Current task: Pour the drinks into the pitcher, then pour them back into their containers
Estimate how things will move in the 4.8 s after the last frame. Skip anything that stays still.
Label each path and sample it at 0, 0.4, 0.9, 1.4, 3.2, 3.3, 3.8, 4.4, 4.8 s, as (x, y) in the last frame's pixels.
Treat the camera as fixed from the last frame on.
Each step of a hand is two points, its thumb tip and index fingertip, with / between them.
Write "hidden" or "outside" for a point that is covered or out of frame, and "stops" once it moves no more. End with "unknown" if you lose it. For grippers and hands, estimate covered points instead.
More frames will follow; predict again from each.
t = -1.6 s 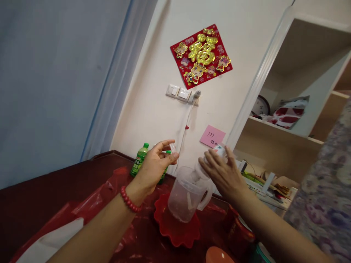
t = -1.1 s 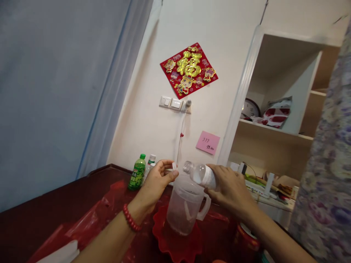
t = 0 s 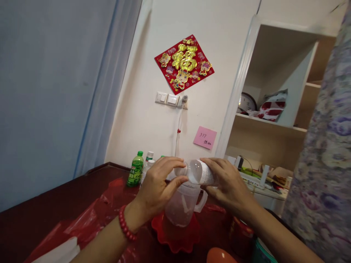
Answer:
clear bottle with white patterned label: (199, 172) (197, 172) (202, 190) (138, 177) (140, 179) stops
white bottle cap: (177, 171) (175, 168) (183, 166) (137, 159) (143, 162) stops
red drink can: (240, 235) (240, 235) (240, 235) hidden (220, 218) (214, 210) (173, 161) (180, 165) (186, 165)
left hand: (185, 176)/(187, 167) (181, 175)/(179, 163) (186, 177)/(197, 165) (138, 163)/(144, 157) outside/(228, 195) (232, 240)/(216, 190) (182, 167)/(175, 152) (187, 168)/(182, 159) (193, 167)/(188, 156)
right hand: (206, 181)/(199, 162) (203, 181)/(198, 160) (205, 200)/(194, 170) (230, 197)/(221, 176) (228, 209)/(226, 196) (221, 203)/(220, 190) (254, 177)/(245, 168) (302, 182)/(293, 175) (313, 183)/(300, 175)

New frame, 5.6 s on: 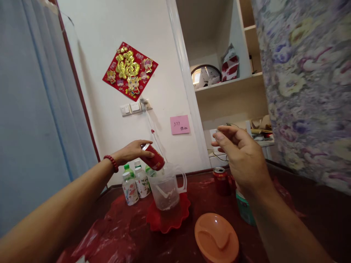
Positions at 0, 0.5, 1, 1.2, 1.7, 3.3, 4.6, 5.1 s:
red drink can: (153, 157) (154, 155) (155, 156) (155, 156) (156, 157) (113, 203) hidden (107, 225)
red drink can: (221, 181) (221, 181) (221, 181) (221, 181) (221, 181) (221, 180) hidden (160, 192)
left hand: (155, 154)/(153, 143) (157, 153)/(155, 141) (157, 153)/(156, 142) (158, 153)/(156, 142) (158, 154)/(157, 143) (120, 211)/(119, 199) (134, 189)/(130, 176) (164, 209)/(157, 186)
right hand: (217, 133)/(218, 129) (218, 133)/(219, 129) (219, 132)/(220, 128) (218, 133)/(219, 128) (217, 133)/(219, 129) (217, 181)/(215, 168) unknown

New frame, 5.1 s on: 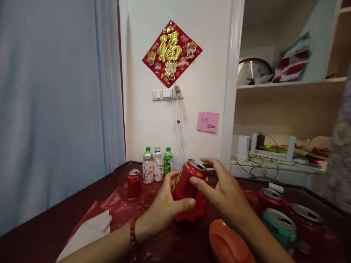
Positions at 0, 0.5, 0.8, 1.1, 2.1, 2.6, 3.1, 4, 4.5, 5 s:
red drink can: (188, 181) (169, 154) (168, 155) (169, 155) (174, 152) (177, 151) (179, 153) (152, 175) (154, 178) (152, 182)
teal drink can: (279, 230) (279, 230) (279, 230) (279, 230) (279, 230) (279, 230) (279, 230) (279, 230) (266, 223) (253, 216)
left hand: (197, 200)/(185, 174) (171, 154)/(168, 151) (171, 154)/(167, 150) (172, 154)/(169, 151) (179, 152)/(173, 148) (184, 151)/(178, 135) (188, 154)/(183, 134) (158, 187)/(158, 172) (161, 187)/(156, 178) (158, 185)/(151, 170)
right hand: (196, 177)/(201, 162) (230, 156)/(233, 148) (235, 156)/(237, 148) (239, 155)/(242, 147) (237, 157)/(240, 149) (235, 157)/(239, 149) (236, 158)/(239, 150) (266, 171)/(270, 170) unknown

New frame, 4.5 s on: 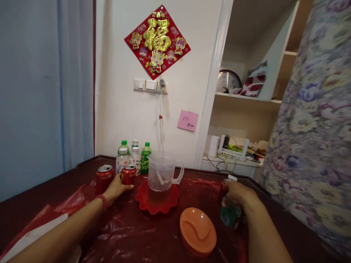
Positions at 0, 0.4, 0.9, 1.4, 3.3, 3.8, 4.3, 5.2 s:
teal drink can: (223, 207) (216, 203) (206, 197) (163, 203) hidden (158, 134) (163, 149) (143, 156)
left hand: (137, 185)/(132, 175) (133, 182)/(126, 167) (165, 199)/(160, 176) (156, 195)/(165, 196) unknown

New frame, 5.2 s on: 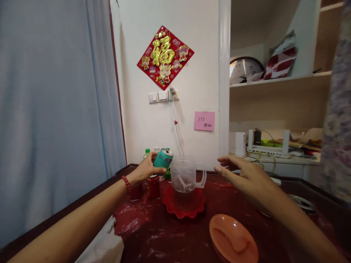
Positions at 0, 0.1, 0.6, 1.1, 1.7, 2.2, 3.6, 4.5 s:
teal drink can: (163, 160) (160, 170) (141, 193) (140, 195) stops
red drink can: (265, 196) (265, 196) (265, 196) (266, 199) (210, 200) (169, 167) (170, 148) (175, 146)
left hand: (167, 171)/(162, 156) (164, 181)/(161, 164) (146, 199)/(144, 183) (141, 198)/(137, 182) (213, 236)/(200, 184) (172, 177)/(168, 162) (170, 141)/(168, 146) (177, 140)/(170, 141)
right hand: (218, 166)/(217, 162) (220, 166)/(219, 162) (276, 175)/(281, 173) (257, 189)/(259, 183) (206, 186)/(206, 177) (205, 167)/(205, 157) (216, 163)/(214, 155) (216, 164)/(215, 157)

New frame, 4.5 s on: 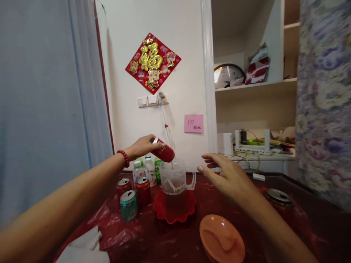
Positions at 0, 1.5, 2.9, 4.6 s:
red drink can: (163, 150) (167, 151) (149, 174) (126, 186)
left hand: (165, 145)/(159, 146) (171, 145)/(167, 141) (150, 188)/(151, 169) (160, 192)/(156, 175)

